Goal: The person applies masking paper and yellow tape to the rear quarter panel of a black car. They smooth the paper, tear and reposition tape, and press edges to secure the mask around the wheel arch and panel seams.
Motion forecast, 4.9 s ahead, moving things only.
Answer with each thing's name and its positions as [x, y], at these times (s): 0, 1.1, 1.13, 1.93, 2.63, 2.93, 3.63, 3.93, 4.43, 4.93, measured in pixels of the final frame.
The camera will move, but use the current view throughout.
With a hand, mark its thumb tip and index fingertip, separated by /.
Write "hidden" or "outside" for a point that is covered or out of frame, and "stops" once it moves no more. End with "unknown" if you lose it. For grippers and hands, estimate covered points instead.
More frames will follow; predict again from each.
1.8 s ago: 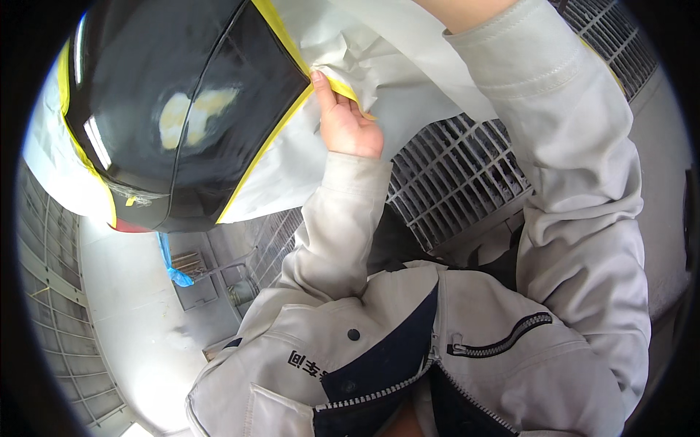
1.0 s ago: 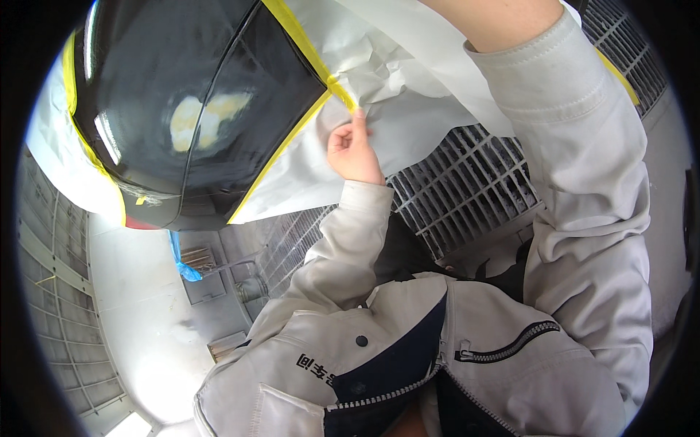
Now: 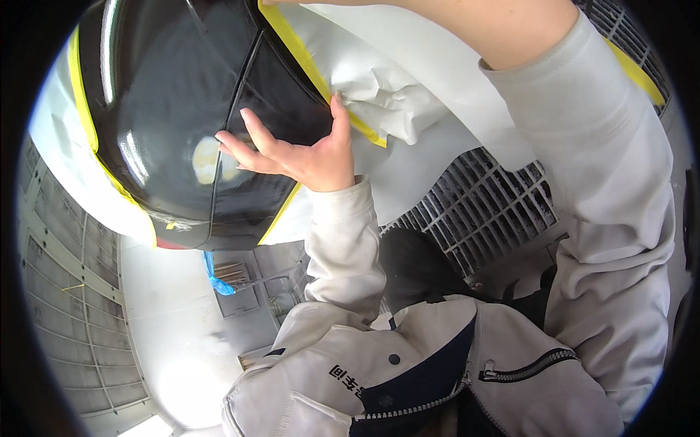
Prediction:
white masking paper sheet with yellow taped edge: [421, 60] [408, 42] [413, 37] [397, 22] [393, 14] [398, 12] outside outside [401, 2] [394, 8]
left hand: [339, 97]/[240, 111] [276, 50]/[186, 36] [274, 48]/[184, 32] [257, 23]/[167, 3] outside [264, 1]/outside [276, 2]/outside [274, 3]/outside [267, 17]/outside [255, 12]/outside

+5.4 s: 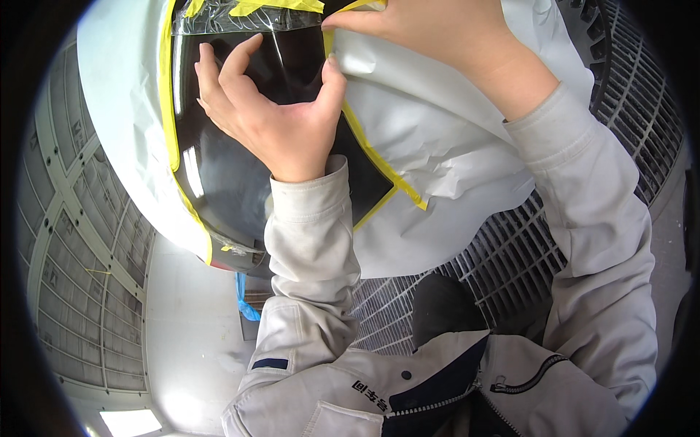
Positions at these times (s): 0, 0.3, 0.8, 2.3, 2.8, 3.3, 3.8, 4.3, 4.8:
white masking paper sheet with yellow taped edge: [448, 109] [448, 111] [475, 70] [495, 122] stops
yellow masking tape roll: hidden hidden hidden [561, 10] [513, 80] [409, 199] [438, 214] [429, 157] [431, 167]
left hand: [327, 63]/[261, 40] [326, 39]/[253, 16] [328, 24]/outside unknown
right hand: [355, 2]/outside outside outside outside [417, 83]/[412, 32] [354, 233]/[355, 166] [394, 234]/[392, 188] [373, 171]/[359, 129] [382, 194]/[363, 153]

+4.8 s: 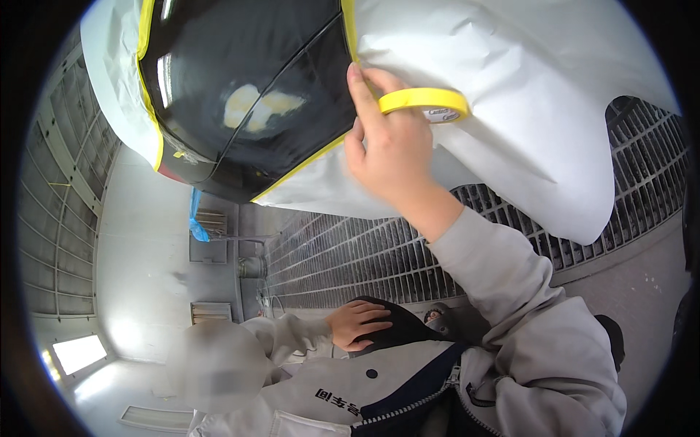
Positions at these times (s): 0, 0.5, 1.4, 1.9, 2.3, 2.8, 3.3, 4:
yellow masking tape roll: [424, 106] [381, 124] [366, 255] [375, 266] [400, 252] [402, 275] [391, 269] [398, 266]
strip of yellow masking tape: hidden hidden hidden hidden [382, 278] [380, 287] [369, 286] [377, 290]
left hand: [370, 341]/[390, 323] [365, 343]/[383, 327] [366, 268]/[362, 252] [367, 277]/[365, 276] [371, 290]/[368, 288] [369, 298]/[372, 300] [356, 297]/[343, 285] [363, 306]/[362, 298]
right hand: [360, 121]/[352, 69] [350, 59]/[359, 82] [373, 265]/[349, 250] [377, 274]/[362, 264] [392, 269]/[391, 266] [389, 278]/[392, 277] [384, 278]/[384, 277] [395, 279]/[383, 273]

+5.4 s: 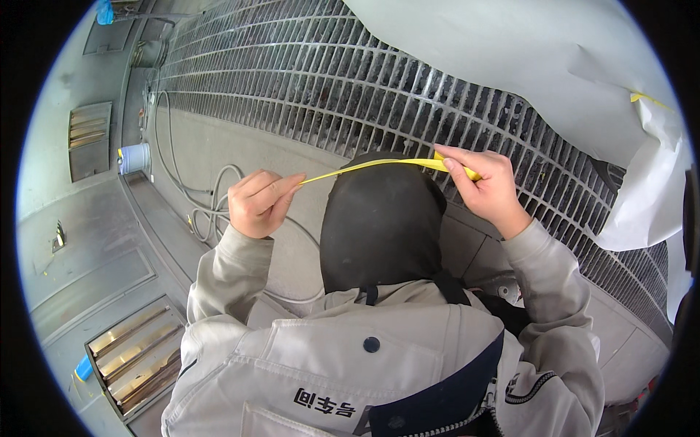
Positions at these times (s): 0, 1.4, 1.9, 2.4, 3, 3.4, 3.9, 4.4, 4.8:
yellow masking tape roll: [457, 166] [448, 162] [468, 127] [615, 94] hidden hidden hidden hidden hidden
strip of yellow masking tape: [370, 163] [310, 167] [237, 154] [552, 46] hidden hidden [672, 295] hidden hidden
left hand: [291, 187]/[299, 174] [194, 195]/[194, 188] [144, 182]/[146, 174] unknown
right hand: [447, 162]/[437, 148] [430, 170]/[424, 157] [482, 112]/[470, 101] [504, 99]/[546, 49] unknown

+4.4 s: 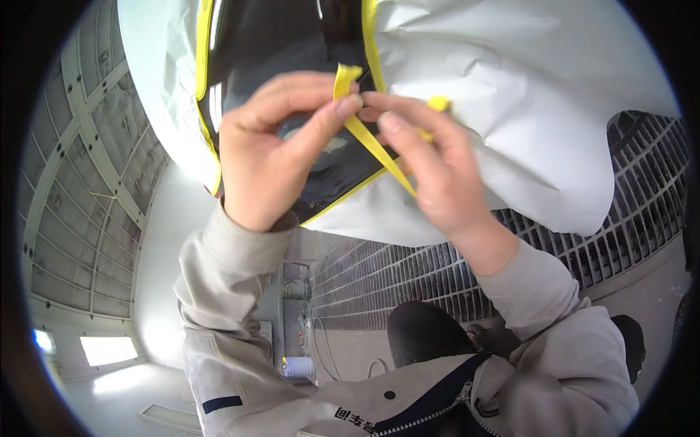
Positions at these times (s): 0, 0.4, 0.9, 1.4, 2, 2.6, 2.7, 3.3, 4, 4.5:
yellow masking tape roll: [433, 115] [397, 156] [410, 118] hidden hidden hidden hidden hidden [425, 119] [436, 135]
strip of yellow masking tape: [377, 147] [381, 134] [394, 125] [398, 132] [396, 129] [397, 130] [398, 131] [397, 134] [378, 98] [392, 123]
left hand: [349, 113]/[348, 97] [364, 22]/[362, 3] outside [362, 5]/outside outside [318, 37]/[366, 30] [318, 41]/[366, 33] [327, 46]/[360, 41] [333, 78]/[360, 69] [306, 37]/[362, 8]
right hand: [394, 108]/[368, 98] [380, 84]/[357, 99] [377, 86]/[369, 104] [370, 90]/[374, 114] [367, 92]/[369, 116] [373, 89]/[376, 114] [373, 88]/[377, 113] [375, 81]/[373, 106] [379, 105]/[376, 123] [398, 125]/[382, 138]

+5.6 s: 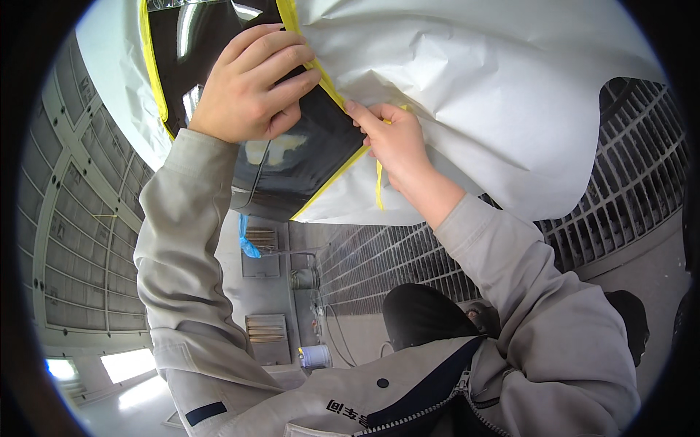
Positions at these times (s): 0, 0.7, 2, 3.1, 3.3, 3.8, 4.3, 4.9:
yellow masking tape roll: [396, 114] [387, 141] [387, 140] [382, 149] [383, 149] [411, 130] [367, 219] [374, 175]
strip of yellow masking tape: [341, 104] [361, 99] [362, 103] [345, 106] [344, 106] [360, 121] [368, 126] [362, 121]
left hand: [284, 88]/[315, 72] [312, 158]/[357, 145] [335, 191]/[365, 179] [298, 102]/[325, 72] [298, 104]/[323, 79] [308, 121]/[339, 100] [308, 119]/[339, 97] [287, 106]/[329, 79]
right hand: [345, 103]/[354, 125] [376, 92]/[376, 114] [379, 95]/[374, 113] [350, 108]/[358, 127] [348, 110]/[353, 127] [380, 122]/[376, 150] [337, 218]/[337, 239] [371, 121]/[372, 130]

